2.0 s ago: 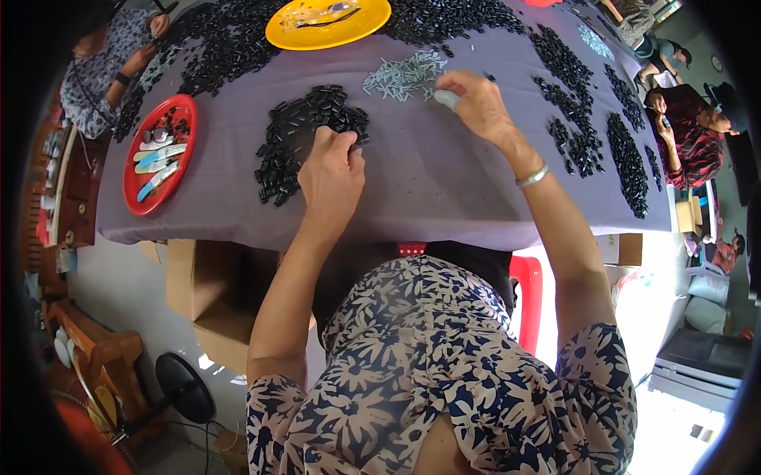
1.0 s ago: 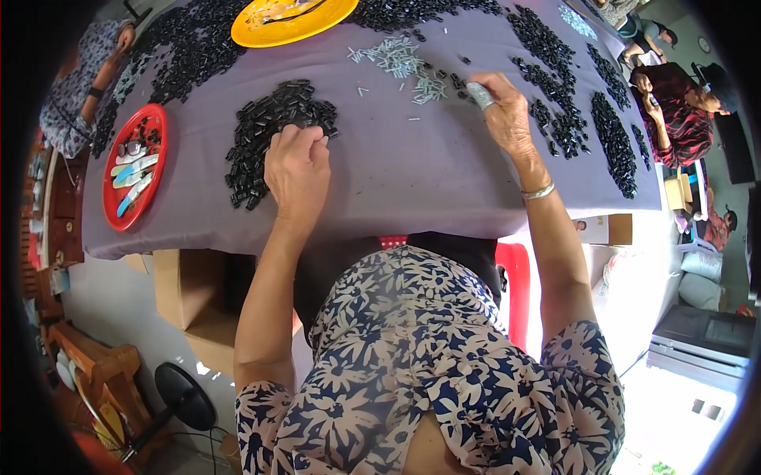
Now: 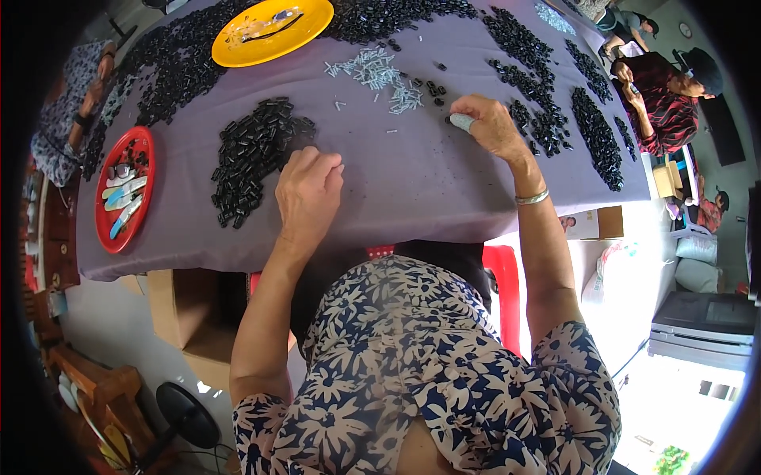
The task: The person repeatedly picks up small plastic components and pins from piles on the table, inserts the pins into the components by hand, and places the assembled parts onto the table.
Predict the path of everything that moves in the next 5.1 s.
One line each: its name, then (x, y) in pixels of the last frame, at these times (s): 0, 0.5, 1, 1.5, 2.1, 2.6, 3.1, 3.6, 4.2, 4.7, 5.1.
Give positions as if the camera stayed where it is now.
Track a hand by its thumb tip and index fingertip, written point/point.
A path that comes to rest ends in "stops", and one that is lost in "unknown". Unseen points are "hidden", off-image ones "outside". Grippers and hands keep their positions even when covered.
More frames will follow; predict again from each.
small black plastic component: hidden hidden hidden hidden hidden hidden (438, 97) (368, 157) (361, 163) (355, 167) (357, 161)
left hand: (335, 169)/(336, 165) (333, 165)/(332, 162) (333, 167)/(333, 162) (333, 169)/(333, 164) (333, 169)/(332, 165) (332, 167)/(333, 163) (333, 167)/(333, 164) (362, 177)/(353, 152) (355, 176)/(356, 163) (355, 174)/(355, 164) (359, 167)/(359, 160)
right hand: (455, 119)/(454, 110) (435, 62)/(441, 57) (407, 77)/(405, 71) (435, 88)/(433, 80) (477, 87)/(470, 83) (450, 93)/(450, 87) (442, 95)/(439, 90) (382, 159)/(378, 150) (465, 93)/(460, 85) (464, 97)/(464, 96) (372, 145)/(369, 143)

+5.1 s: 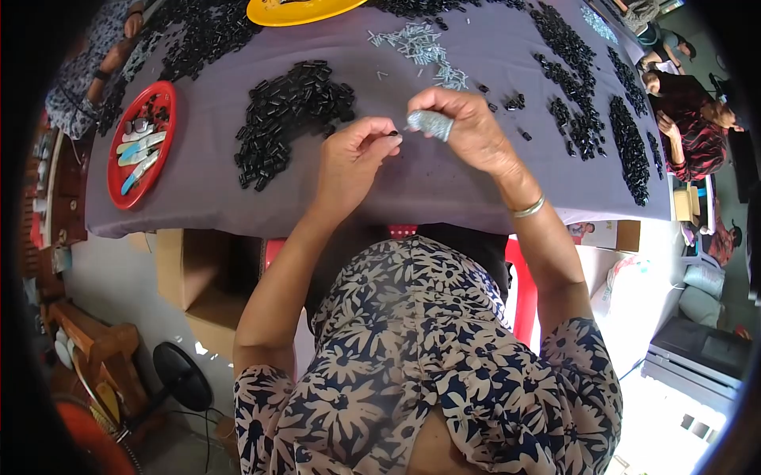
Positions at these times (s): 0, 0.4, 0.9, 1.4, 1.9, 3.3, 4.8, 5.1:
right hand: (413, 119)/(409, 117) (402, 126)/(402, 123) (399, 128)/(401, 119) (401, 132)/(404, 120) (393, 135)/(395, 125) (425, 116)/(411, 106) (407, 130)/(404, 123) (407, 131)/(402, 123)

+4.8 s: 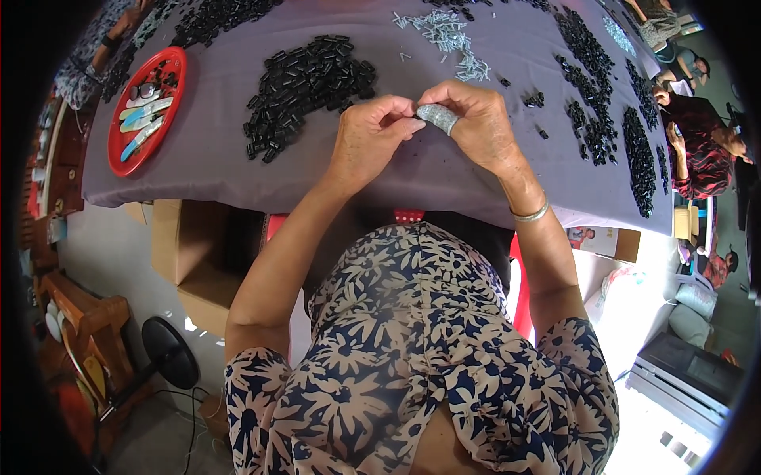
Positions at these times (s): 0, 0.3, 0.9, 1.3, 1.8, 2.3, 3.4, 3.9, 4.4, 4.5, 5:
left hand: (416, 124)/(415, 117) (418, 126)/(416, 116) (420, 127)/(416, 93) (422, 130)/(417, 84) (420, 131)/(424, 82) (422, 131)/(420, 76) (413, 143)/(418, 88) (410, 143)/(415, 86) (397, 132)/(399, 118) stops
right hand: (425, 113)/(423, 106) (425, 115)/(421, 106) (431, 114)/(424, 107) (429, 116)/(423, 109) (429, 118)/(422, 109) (433, 117)/(423, 112) (415, 132)/(414, 129) (410, 129)/(407, 129) (535, 135)/(539, 125) (567, 141)/(571, 131) (547, 129)/(543, 106)

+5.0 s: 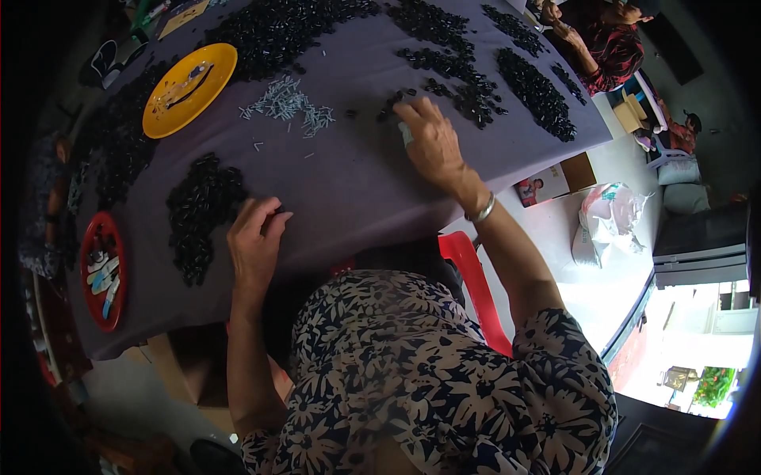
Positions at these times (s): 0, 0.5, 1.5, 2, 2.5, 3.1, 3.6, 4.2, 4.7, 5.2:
left hand: (283, 213)/(275, 198) (282, 216)/(275, 194) (283, 214)/(264, 175) (235, 207)/(230, 194) (232, 207)/(222, 192) (232, 207)/(225, 194) (231, 207)/(225, 194) stops
right hand: (417, 127)/(401, 110) (308, 200)/(305, 190) (281, 209)/(283, 207) (356, 107)/(354, 95) (395, 112)/(404, 89) (420, 75)/(430, 60) (404, 113)/(416, 85) (375, 143)/(372, 119) (411, 101)/(402, 89) (388, 66)/(389, 54)

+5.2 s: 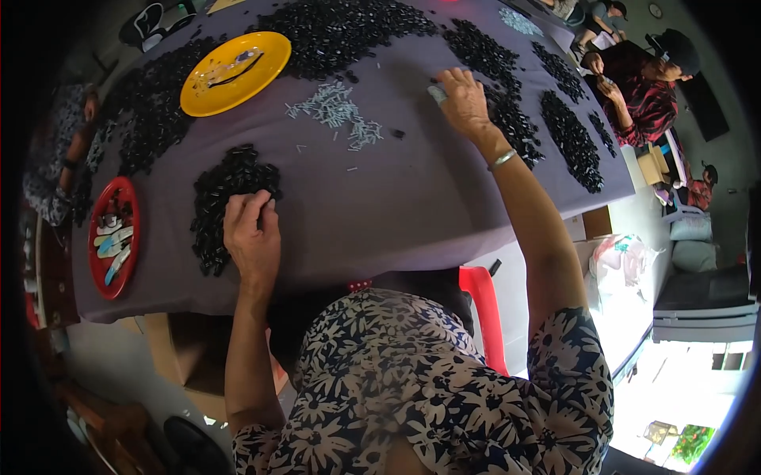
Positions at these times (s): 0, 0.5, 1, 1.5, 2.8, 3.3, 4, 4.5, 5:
heap of black plastic caps: hidden (408, 25) (408, 25) (406, 37) (422, 110) (429, 115) (417, 107) (436, 125) (430, 111)
left hand: (268, 203)/(266, 194) (273, 210)/(270, 200) (270, 234)/(268, 217) (261, 244)/(255, 221) (291, 226)/(284, 206) (298, 231)/(292, 215) (297, 228)/(295, 218) stops
right hand: (439, 92)/(441, 80) (464, 93)/(464, 84) (428, 27)/(433, 19) (415, 30)/(403, 20) (430, 148)/(436, 116) (457, 155)/(459, 128) (430, 137)/(421, 119) (490, 153)/(483, 144) (432, 155)/(411, 138)

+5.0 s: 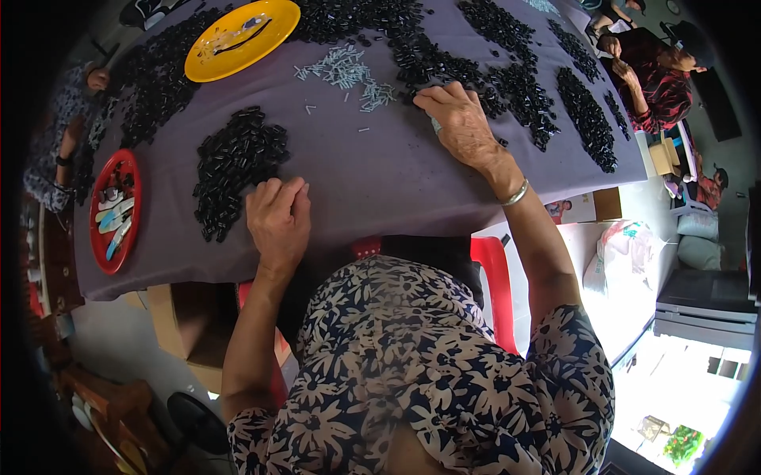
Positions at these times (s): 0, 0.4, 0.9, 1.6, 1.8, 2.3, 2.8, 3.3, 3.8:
small black plastic component: hidden hidden hidden (348, 186) (345, 184) (325, 176) (326, 167) (325, 166) hidden
light blue pin: hidden hidden hidden hidden hidden hidden (338, 156) (325, 164) hidden
left hand: (302, 189)/(301, 183) (303, 189)/(301, 183) (306, 189)/(305, 184) (349, 188)/(351, 176) (345, 189)/(347, 177) (325, 183)/(324, 172) (327, 174)/(324, 168) stops
right hand: (444, 119)/(422, 101) (464, 113)/(451, 94) (426, 110)/(419, 104) (361, 191)/(349, 183) (355, 191)/(344, 182) (381, 124)/(376, 116) (348, 157)/(344, 150) (339, 157)/(324, 155) (326, 160)/(310, 158)

